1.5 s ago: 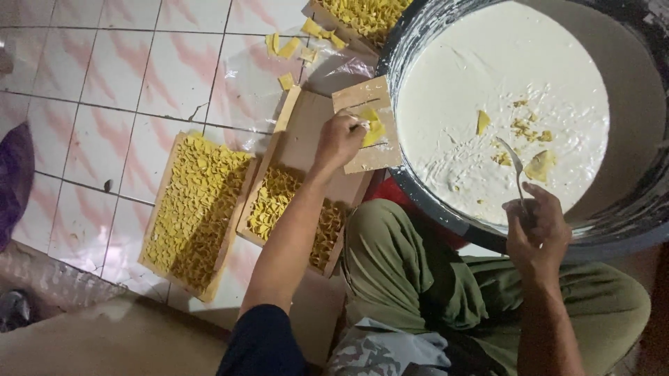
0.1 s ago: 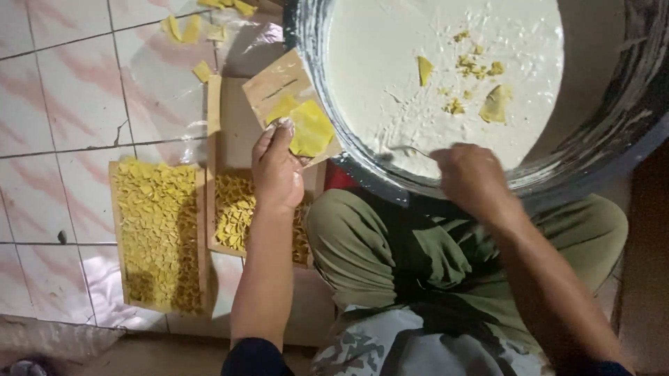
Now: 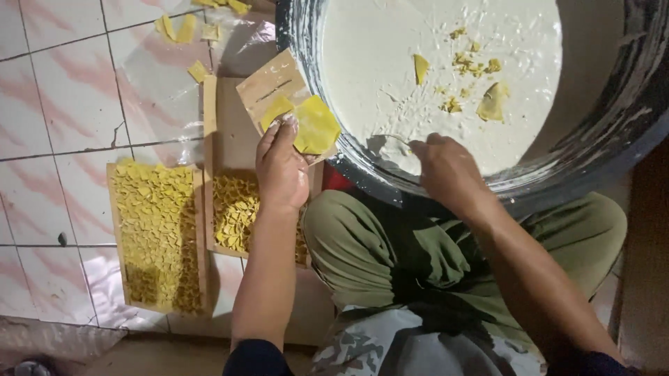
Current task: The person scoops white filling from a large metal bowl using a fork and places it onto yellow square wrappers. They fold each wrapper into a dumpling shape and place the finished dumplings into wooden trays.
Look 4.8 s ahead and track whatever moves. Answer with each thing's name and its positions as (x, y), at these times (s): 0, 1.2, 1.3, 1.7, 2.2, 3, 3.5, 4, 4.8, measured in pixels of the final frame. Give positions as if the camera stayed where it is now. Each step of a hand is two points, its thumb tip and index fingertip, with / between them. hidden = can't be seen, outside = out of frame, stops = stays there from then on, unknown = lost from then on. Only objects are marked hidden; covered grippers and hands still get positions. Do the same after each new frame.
metal fork: (408, 146) (441, 129) (447, 138) (509, 112) (562, 110) (545, 139) (510, 121) (486, 112) (518, 134)
yellow square wrapper: (315, 125) (401, 92) (414, 96) (445, 124) (477, 145) (474, 168) (472, 180) (435, 176) (267, 185)
left hand: (289, 118)/(292, 124) (373, 84)/(385, 85) (384, 90)/(395, 93) (431, 98)/(433, 106) (450, 181)/(438, 135) (464, 171)/(464, 172) (457, 182)/(492, 181) (429, 179)/(423, 178) (270, 188)/(270, 191)
right hand: (429, 169)/(414, 154) (462, 167)/(457, 143) (472, 169)/(462, 150) (467, 152)/(479, 123) (496, 156)/(520, 118) (486, 167)/(520, 123) (476, 174)/(510, 123) (477, 165)/(502, 129) (506, 153)/(507, 140)

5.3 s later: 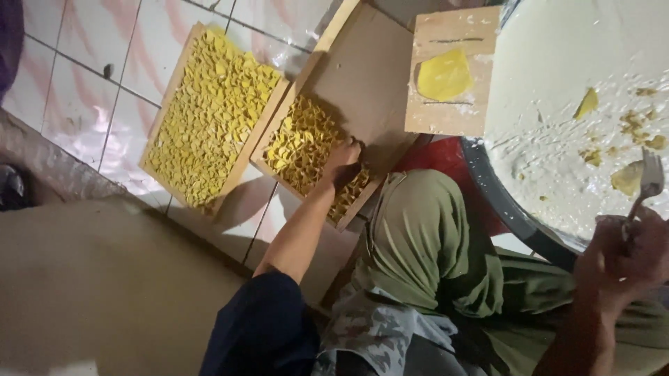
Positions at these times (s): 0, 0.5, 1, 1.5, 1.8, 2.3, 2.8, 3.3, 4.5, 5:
metal fork: (640, 198) (621, 190) (620, 192) (625, 121) outside outside outside outside (547, 179) (606, 164)
yellow square wrapper: (444, 75) (444, 75) (450, 71) (547, 180) (577, 166) (588, 157) (600, 160) (582, 142) (495, 97) (577, 107)
left hand: (351, 158)/(358, 155) (415, 94)/(421, 79) (438, 63)/(441, 61) (537, 191)/(557, 146) (538, 144)/(551, 122) (556, 147)/(545, 109) (572, 134)/(567, 132) (564, 123)/(550, 119) (475, 81)/(471, 88) (548, 86)/(555, 89)
right hand: (613, 221)/(625, 213) (604, 219)/(626, 209) (602, 223)/(623, 208) (569, 176)/(575, 163) (606, 169)/(611, 166) (615, 160)/(616, 153) (628, 166)/(628, 165) (665, 176)/(668, 150) (575, 213)/(558, 193) (599, 220)/(614, 199)

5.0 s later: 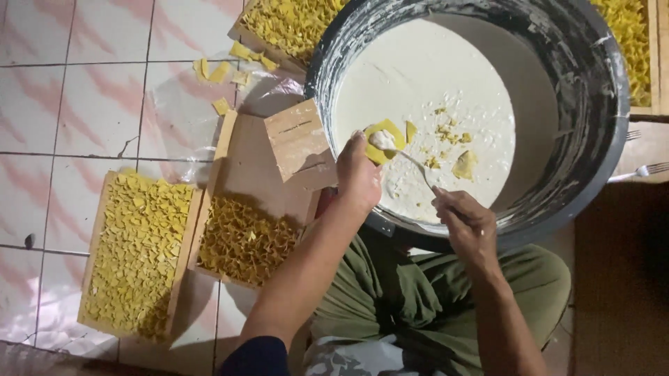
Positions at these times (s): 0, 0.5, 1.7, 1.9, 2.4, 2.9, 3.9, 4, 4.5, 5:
metal fork: (420, 169) (475, 168) (479, 161) (469, 152) (446, 146) (465, 175) (470, 172) (471, 169) (467, 169) (462, 168)
yellow square wrapper: (384, 141) (414, 168) (436, 195) (429, 196) (419, 194) (236, 201) hidden hidden hidden hidden
red plastic bag: (336, 209) (336, 209) (336, 209) (336, 209) (336, 209) (336, 209) (336, 209) (336, 209) (358, 233) (349, 230)
left hand: (358, 135)/(369, 134) (400, 150)/(404, 158) (427, 197)/(431, 189) (424, 192)/(443, 171) (407, 193)/(416, 194) (236, 206)/(236, 195) (290, 205)/(295, 194) (303, 211)/(308, 199) (340, 205)/(343, 215) (316, 202)/(302, 203)
right hand: (438, 207)/(436, 190) (445, 197)/(454, 175) (446, 195)/(468, 167) (435, 191)/(457, 163) (440, 188)/(453, 165) (462, 203)/(453, 200) (464, 201)/(467, 191) (465, 201)/(463, 187) (463, 199)/(459, 186) (462, 199)/(456, 189)

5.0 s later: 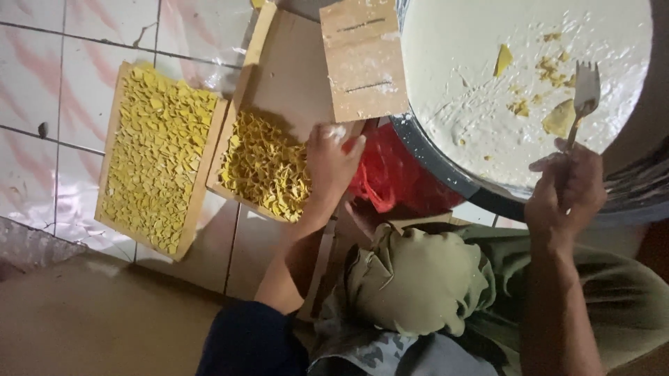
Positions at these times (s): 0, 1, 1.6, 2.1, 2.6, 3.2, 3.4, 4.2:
metal fork: (577, 120) (558, 118) (553, 113) (570, 105) (589, 171) outside outside outside
red plastic bag: (395, 175) (408, 189) (391, 168) (386, 149) (389, 155) stops
left hand: (363, 136)/(345, 135) (374, 191)/(401, 204) (399, 136)/(408, 128) (386, 136)/(391, 133) (265, 13)/(258, 10) outside outside outside
right hand: (560, 161)/(559, 146) (549, 155)/(545, 153) (544, 154)/(543, 144) (554, 154)/(549, 134) (601, 143)/(568, 168) (500, 54)/(492, 49) outside outside

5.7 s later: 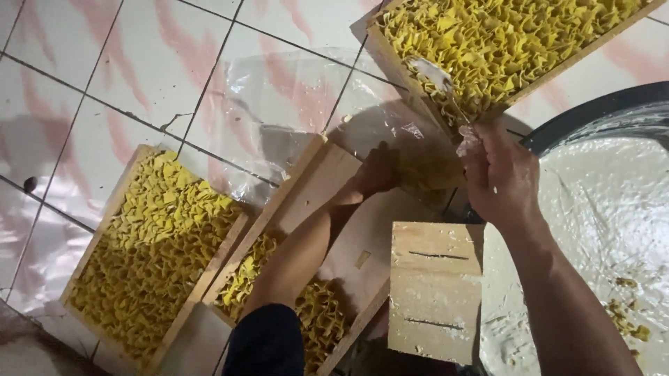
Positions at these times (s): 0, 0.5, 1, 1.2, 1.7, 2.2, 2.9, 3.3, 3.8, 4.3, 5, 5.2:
metal fork: (452, 100) (452, 106) (447, 109) (449, 106) (452, 105) (608, 245) outside outside outside outside outside outside
bunch of yellow wrapper scraps: (399, 165) (439, 174) (436, 173) (435, 170) (360, 175) (450, 301) (443, 322) (436, 314) stops
left hand: (407, 176)/(397, 157) (440, 183)/(435, 173) (435, 176)/(429, 175) (440, 181)/(429, 150) (371, 178)/(366, 167) (430, 298)/(429, 271) (416, 304)/(406, 286) outside outside outside outside outside
right hand: (473, 145)/(469, 137) (475, 150)/(468, 143) (469, 145)/(461, 136) (474, 146)/(468, 134) (472, 144)/(458, 126) (584, 295)/(584, 286) outside outside outside outside outside outside

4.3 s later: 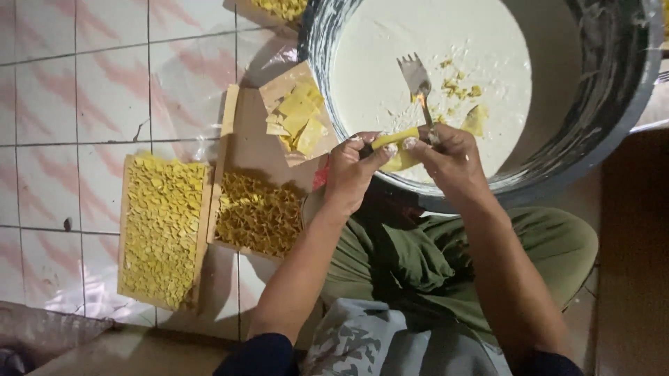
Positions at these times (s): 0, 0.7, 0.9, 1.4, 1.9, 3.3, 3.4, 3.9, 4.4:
metal fork: (424, 104) (425, 170) (435, 171) (439, 172) (427, 141) (474, 124) (472, 124) (464, 101) (439, 108)
yellow square wrapper: (397, 146) (363, 130) (356, 129) (352, 134) (409, 117) (440, 140) (438, 142) (431, 150) (354, 164)
left hand: (389, 150)/(383, 138) (355, 120)/(361, 123) (354, 123)/(348, 124) (329, 127)/(330, 126) (378, 116)/(394, 113) (429, 153)/(426, 146) (429, 149)/(426, 141) (425, 152)/(423, 139) (347, 174)/(356, 160)
right hand: (405, 142)/(406, 142) (449, 179)/(438, 179) (464, 186)/(454, 186) (463, 174)/(446, 174) (432, 171)/(438, 150) (451, 147)/(454, 138) (449, 148)/(453, 138) (437, 151)/(459, 112) (436, 150)/(444, 122)

